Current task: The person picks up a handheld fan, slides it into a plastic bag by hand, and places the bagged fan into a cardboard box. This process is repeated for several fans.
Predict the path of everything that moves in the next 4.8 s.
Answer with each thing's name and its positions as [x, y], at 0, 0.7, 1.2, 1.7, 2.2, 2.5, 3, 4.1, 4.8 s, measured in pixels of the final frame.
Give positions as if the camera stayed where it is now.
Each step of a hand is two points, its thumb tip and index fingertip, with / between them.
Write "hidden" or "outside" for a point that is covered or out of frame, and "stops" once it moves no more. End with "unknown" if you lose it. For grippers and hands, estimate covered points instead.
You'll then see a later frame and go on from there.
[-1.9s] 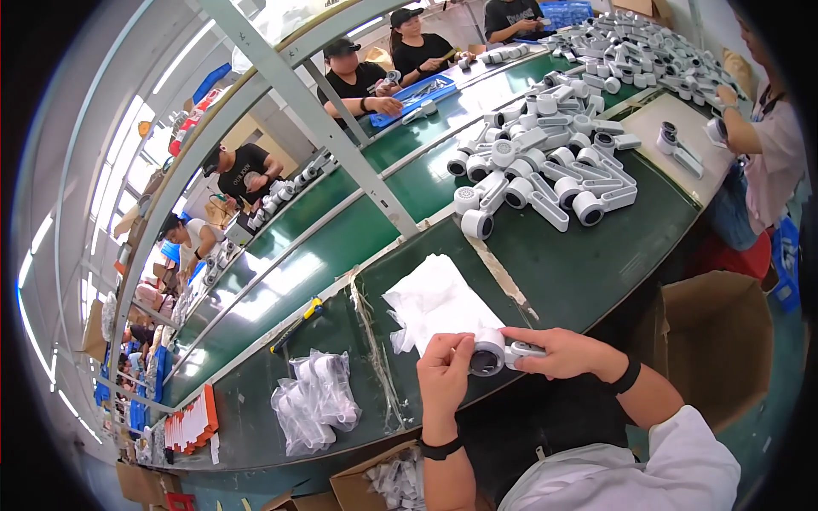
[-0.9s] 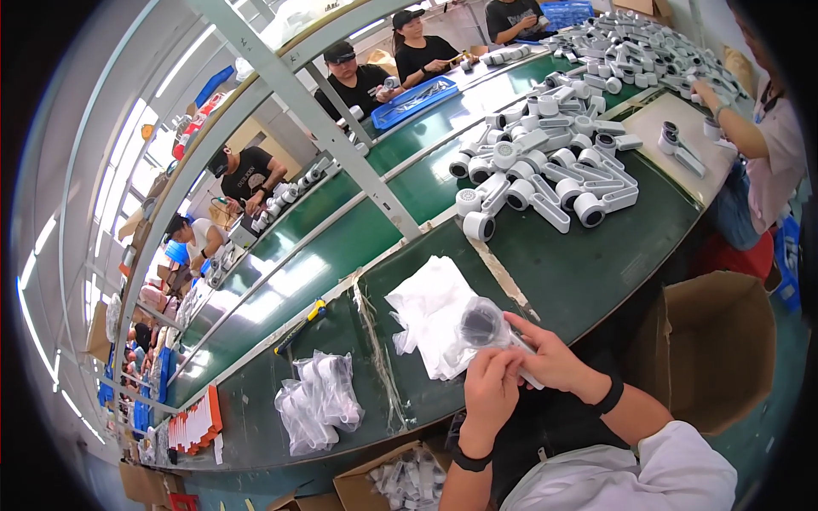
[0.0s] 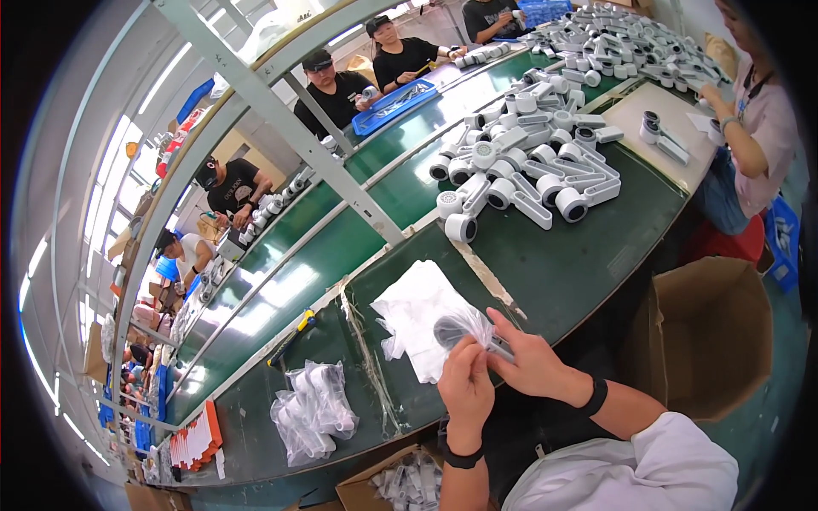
white handheld fan: [474, 337] [489, 324] [424, 361] [354, 369] [353, 370] [347, 371] [347, 373] [343, 368] [355, 361]
clear plastic bag: [467, 330] [482, 325] [424, 362] [355, 371] [355, 373] [348, 375] [347, 375] [345, 371] [356, 364]
bunch of bagged white fans: [323, 400] [323, 400] [323, 400] [323, 400] [323, 400] [314, 395] [311, 395] [315, 384] [325, 380]
left hand: [485, 352]/[479, 347] [471, 359]/[468, 351] [444, 394]/[437, 375] [366, 398]/[346, 393] [365, 407]/[327, 402] [355, 409]/[336, 408] [349, 418]/[333, 417] [351, 399]/[337, 402] [359, 397]/[346, 398]
right hand: [492, 356]/[495, 305] [492, 334]/[490, 323] [492, 354]/[488, 348] [489, 365]/[490, 362] stops

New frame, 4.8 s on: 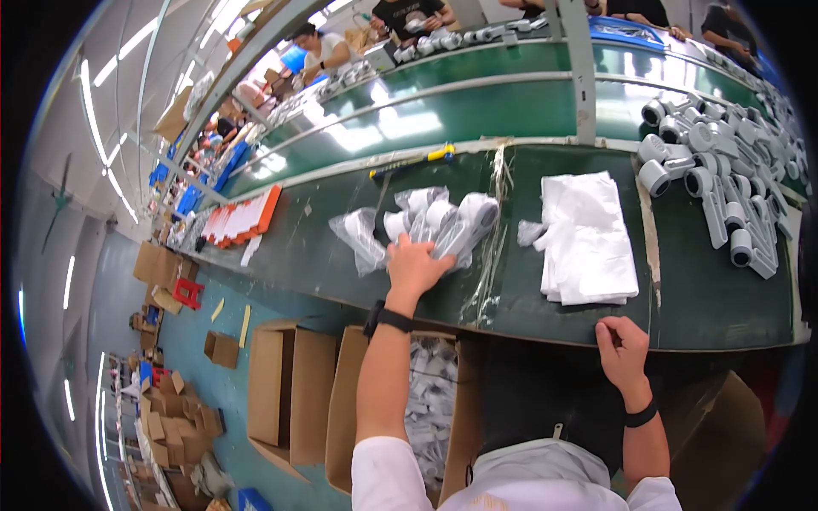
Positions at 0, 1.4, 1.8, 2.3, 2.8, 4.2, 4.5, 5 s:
bunch of bagged white fans: [423, 224] [408, 452] [432, 465] [426, 455] hidden hidden hidden hidden
bagged white fan: [360, 239] [360, 239] [360, 239] [360, 239] [360, 239] [396, 222] [433, 226] [447, 229]
white handheld fan: [707, 202] [707, 202] [707, 202] [707, 202] [707, 202] [681, 239] [664, 271] [664, 277]
left hand: [449, 261]/[432, 253] [420, 464]/[408, 470] [448, 481]/[437, 482] [427, 466]/[420, 463] [419, 333]/[421, 329] [398, 253]/[382, 236] [436, 257]/[417, 235] [593, 278]/[590, 266]
right hand: [599, 325]/[603, 325] [628, 313]/[628, 309] [639, 305]/[641, 302] [629, 306]/[631, 305] [606, 332]/[608, 327] [686, 292]/[686, 272] [655, 323]/[661, 291] [649, 317]/[651, 288]

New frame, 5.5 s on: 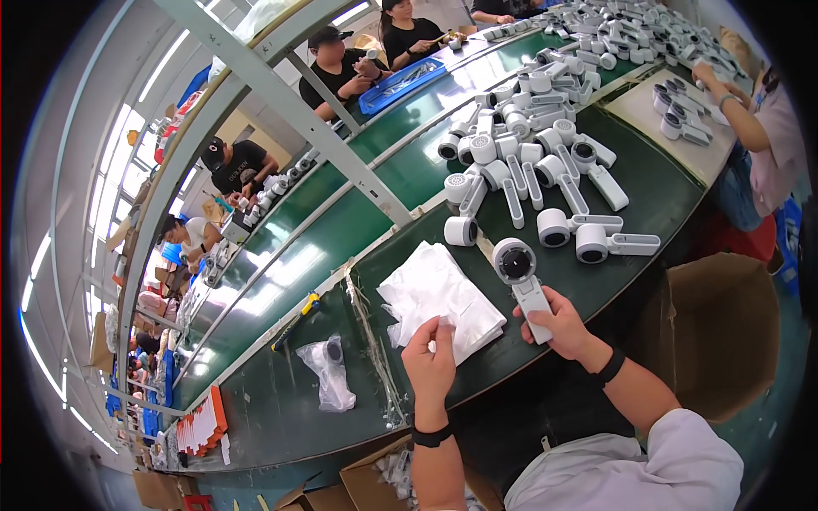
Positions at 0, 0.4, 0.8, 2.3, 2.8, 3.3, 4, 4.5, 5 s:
white handheld fan: [524, 284] [519, 311] [526, 303] [508, 387] [514, 351] [522, 343] [536, 327] [543, 316] [513, 328]
clear plastic bag: [441, 310] [463, 326] [471, 345] [487, 355] [494, 310] [505, 329] [503, 310] [526, 306] [507, 322]
left hand: [448, 325]/[446, 321] [476, 342]/[473, 333] [452, 346]/[451, 342] [493, 344]/[496, 332] [469, 331]/[468, 322] [476, 331]/[478, 326] [517, 348]/[518, 345] [530, 374]/[533, 369] [503, 355]/[494, 334]
right hand: [529, 317]/[523, 295] [498, 354]/[505, 317] [500, 339]/[509, 317] [527, 380]/[499, 334] [526, 354]/[510, 327] [530, 351]/[518, 318] [536, 332]/[527, 307] [547, 319]/[533, 312] [514, 344]/[516, 321]

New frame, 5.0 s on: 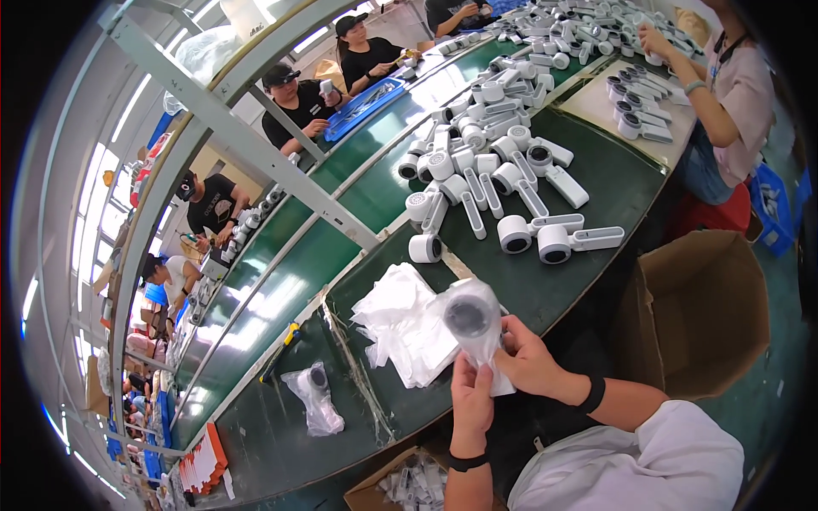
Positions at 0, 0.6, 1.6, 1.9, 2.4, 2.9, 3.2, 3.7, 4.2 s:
white handheld fan: [481, 336] [408, 364] [296, 410] [295, 403] stops
clear plastic bag: [476, 331] [417, 360] [296, 412] [295, 405] stops
white handheld fan: [576, 241] [576, 241] [576, 241] [576, 241] [572, 246] [533, 288] [497, 322] [488, 305] [512, 340]
clear plastic bag: hidden hidden hidden hidden [422, 323] [423, 324] [430, 330] [448, 348] [457, 340]
left hand: [479, 362]/[468, 344] [439, 387]/[439, 365] [322, 431]/[311, 433] [314, 446]/[307, 448] [436, 352]/[423, 343] [423, 340]/[420, 339] [438, 345]/[438, 344] [427, 351]/[430, 345] [451, 337]/[454, 334]
right hand: [487, 351]/[488, 329] [491, 347]/[492, 343] [492, 343]/[493, 341] [510, 334]/[509, 328] [591, 254]/[587, 233] [543, 308]/[540, 289] [489, 361]/[498, 321] [483, 334]/[494, 310] [523, 361]/[516, 319]

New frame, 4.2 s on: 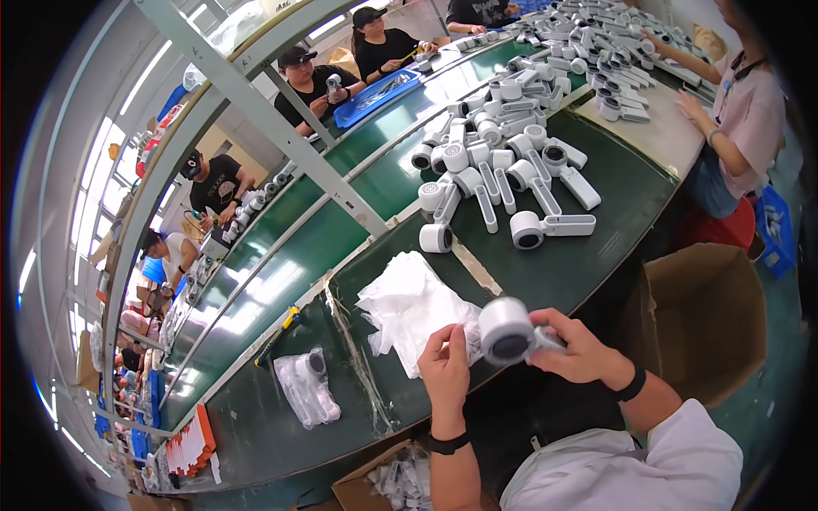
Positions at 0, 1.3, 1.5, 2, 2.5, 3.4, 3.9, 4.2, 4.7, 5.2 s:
white handheld fan: [523, 335] [479, 325] [462, 340] [340, 412] [287, 410] [281, 401] stops
clear plastic bag: [465, 332] [479, 327] [457, 340] [347, 408] [282, 410] [279, 402] stops
white handheld fan: [548, 227] [548, 227] [548, 227] [548, 227] [548, 227] [546, 239] [509, 298] [498, 306] stops
left hand: [458, 329]/[461, 326] [482, 372]/[469, 357] [484, 367]/[472, 343] [367, 426]/[356, 415] [299, 425]/[296, 427] [440, 348]/[434, 337] [431, 377]/[422, 355] [431, 370]/[418, 350] [445, 341]/[440, 334] [427, 328]/[423, 324]
right hand: [531, 357]/[525, 315] [494, 336]/[488, 305] [478, 350]/[474, 325] [474, 362]/[476, 359] [483, 355]/[485, 350] [562, 255]/[560, 232] [523, 312]/[522, 289] [510, 320]/[503, 301] stops

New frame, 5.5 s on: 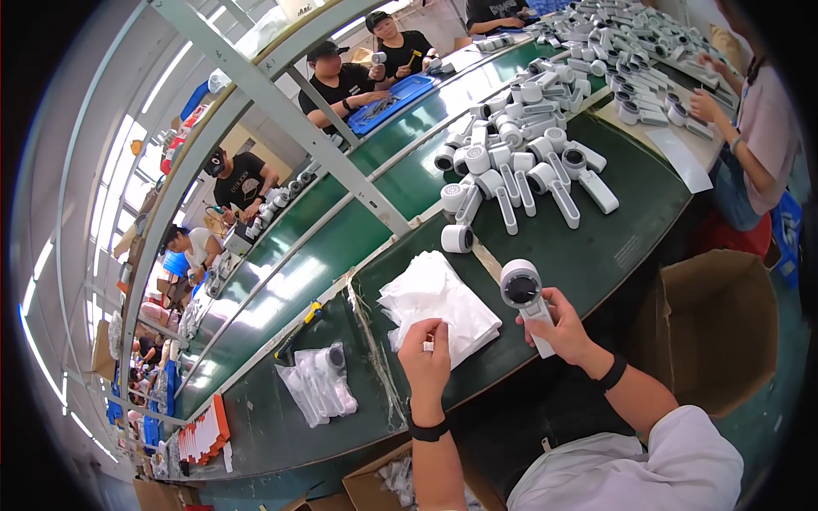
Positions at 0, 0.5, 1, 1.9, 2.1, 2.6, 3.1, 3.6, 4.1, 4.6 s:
white handheld fan: [528, 301] [502, 314] [523, 304] [500, 353] [527, 329] [514, 318] [481, 342] [330, 425] [295, 405] [289, 389]
clear plastic bag: [442, 317] [455, 324] [473, 343] [469, 340] [494, 311] [500, 324] [486, 341] [336, 423] [292, 405] [288, 389]
left hand: [442, 325]/[437, 320] [473, 342]/[469, 334] [454, 341]/[457, 334] [470, 340]/[468, 335] [512, 333]/[507, 334] [515, 365]/[509, 357] [495, 367]/[490, 342] [373, 433]/[350, 423] [311, 421]/[302, 423] [314, 409]/[298, 405]
right hand: [527, 323]/[531, 301] [485, 350]/[499, 317] [508, 335]/[520, 312] [517, 362]/[500, 327] [529, 341]/[521, 311] [521, 324]/[514, 308] [508, 331]/[502, 320] [505, 363]/[500, 361] [507, 354]/[501, 350] [514, 335]/[509, 324]

